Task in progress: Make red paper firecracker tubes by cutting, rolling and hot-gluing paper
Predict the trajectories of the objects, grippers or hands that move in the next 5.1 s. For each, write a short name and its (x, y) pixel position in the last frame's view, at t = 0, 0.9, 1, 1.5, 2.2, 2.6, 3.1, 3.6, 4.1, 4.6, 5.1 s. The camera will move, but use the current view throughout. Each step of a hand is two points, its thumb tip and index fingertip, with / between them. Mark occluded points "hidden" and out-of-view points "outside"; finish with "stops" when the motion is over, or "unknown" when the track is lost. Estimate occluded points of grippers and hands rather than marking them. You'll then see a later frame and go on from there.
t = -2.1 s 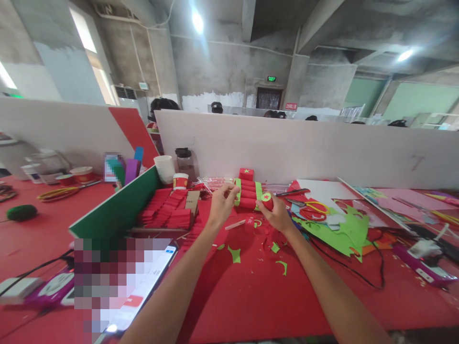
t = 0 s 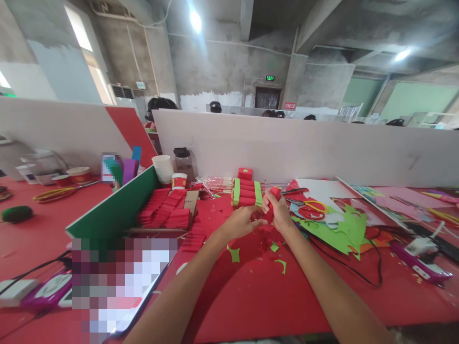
red paper tube with green end: (272, 204) (270, 208) (269, 208) (270, 209) (264, 203) stops
left hand: (267, 222)/(265, 217) (233, 189)/(229, 191) (233, 190)/(228, 193) (233, 202)/(235, 205) (249, 207)/(247, 210) (251, 207)/(249, 211) (252, 207)/(248, 214) (253, 205)/(249, 213) (251, 203)/(249, 210) (251, 203)/(248, 210) (249, 197)/(246, 208)
right hand: (266, 191)/(269, 199) (263, 193)/(263, 202) (263, 194)/(264, 201) (263, 194)/(264, 201) (252, 207)/(258, 209) (251, 209)/(253, 210) (251, 210)/(253, 211) stops

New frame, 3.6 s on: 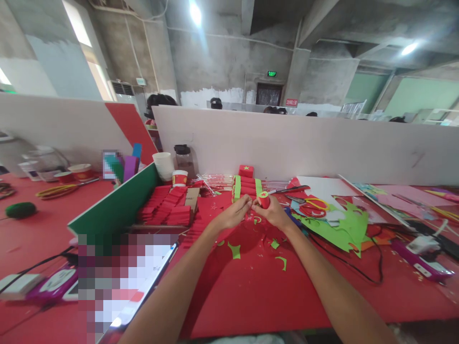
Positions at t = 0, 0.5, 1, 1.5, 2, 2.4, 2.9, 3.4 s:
red paper tube with green end: (265, 202) (265, 200) (265, 201) (263, 201) (266, 199) (265, 201) (263, 202) (266, 212)
left hand: (254, 202)/(250, 210) (252, 201)/(250, 207) (252, 200)/(249, 208) (249, 195)/(247, 205) (253, 201)/(249, 206) (252, 203)/(251, 209) (250, 202)/(249, 209) (236, 210)/(238, 211)
right hand: (252, 206)/(253, 210) (251, 204)/(253, 207) (251, 204)/(253, 206) (249, 206)/(251, 209) (252, 203)/(253, 205) (252, 206)/(254, 206) (250, 207)/(252, 208) (256, 201)/(258, 202)

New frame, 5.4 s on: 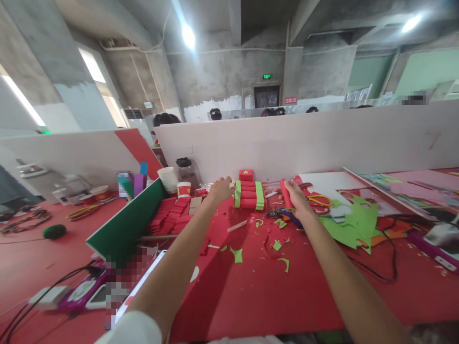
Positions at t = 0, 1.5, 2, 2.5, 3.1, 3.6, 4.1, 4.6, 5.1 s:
red paper tube with green end: (286, 195) (282, 190) (270, 199) (253, 220) (243, 222) (247, 231) (248, 229) (246, 229) (245, 227)
flat red box: (246, 175) (256, 167) (259, 225) (253, 230) (248, 234) stops
left hand: (235, 188)/(231, 184) (254, 168)/(248, 159) (255, 239)/(254, 207) (247, 242)/(247, 210) (247, 237)/(245, 201) (250, 223)/(251, 204) (252, 222)/(249, 210) (249, 219)/(250, 210) (248, 214)/(250, 210)
right hand: (283, 181)/(285, 184) (281, 180)/(282, 178) (269, 190)/(263, 188) (250, 210)/(243, 208) (248, 221)/(243, 217) (250, 223)/(245, 223) (251, 223)/(251, 220) (253, 226)/(251, 225) (248, 226)/(252, 222)

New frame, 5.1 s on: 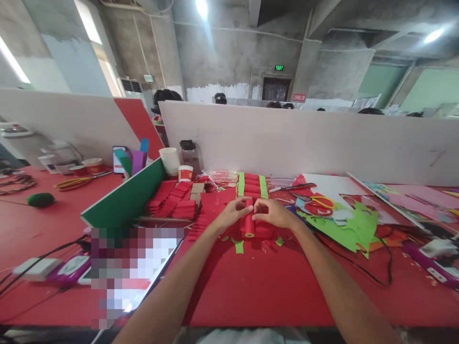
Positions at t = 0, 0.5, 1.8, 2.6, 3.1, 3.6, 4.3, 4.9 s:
red paper tube with green end: (249, 219) (246, 223) (245, 225) (244, 221) (240, 210) (245, 204) (249, 198) (242, 192)
left hand: (254, 207)/(254, 203) (253, 204)/(250, 206) (253, 206)/(252, 207) (251, 203)/(249, 206) (241, 190)/(242, 189) (246, 194)/(246, 181) (256, 211)/(246, 180) (247, 199)/(234, 177)
right hand: (253, 218)/(257, 215) (252, 212)/(253, 211) (246, 217)/(255, 213) (288, 188)/(294, 194) (253, 200)/(253, 201) (245, 204)/(243, 202) (248, 203)/(250, 198) (301, 195)/(303, 197)

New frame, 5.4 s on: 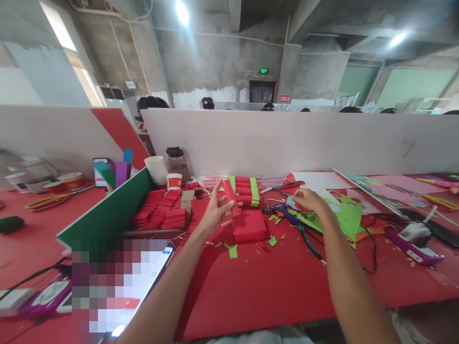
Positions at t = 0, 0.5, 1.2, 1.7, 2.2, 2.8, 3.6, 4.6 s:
blue hot glue gun: (282, 208) (284, 203) (281, 176) (271, 188) (267, 190) (267, 191) (266, 191) (263, 193)
left hand: (236, 203)/(220, 181) (235, 203)/(221, 181) (234, 204)/(223, 180) (233, 205)/(222, 181) (237, 209)/(231, 183) stops
right hand: (293, 201)/(295, 202) (284, 210)/(297, 212) (284, 190)/(280, 187) (266, 194)/(272, 204) (261, 195)/(265, 200) (261, 194)/(263, 197) (261, 195)/(265, 198) (260, 198)/(263, 201)

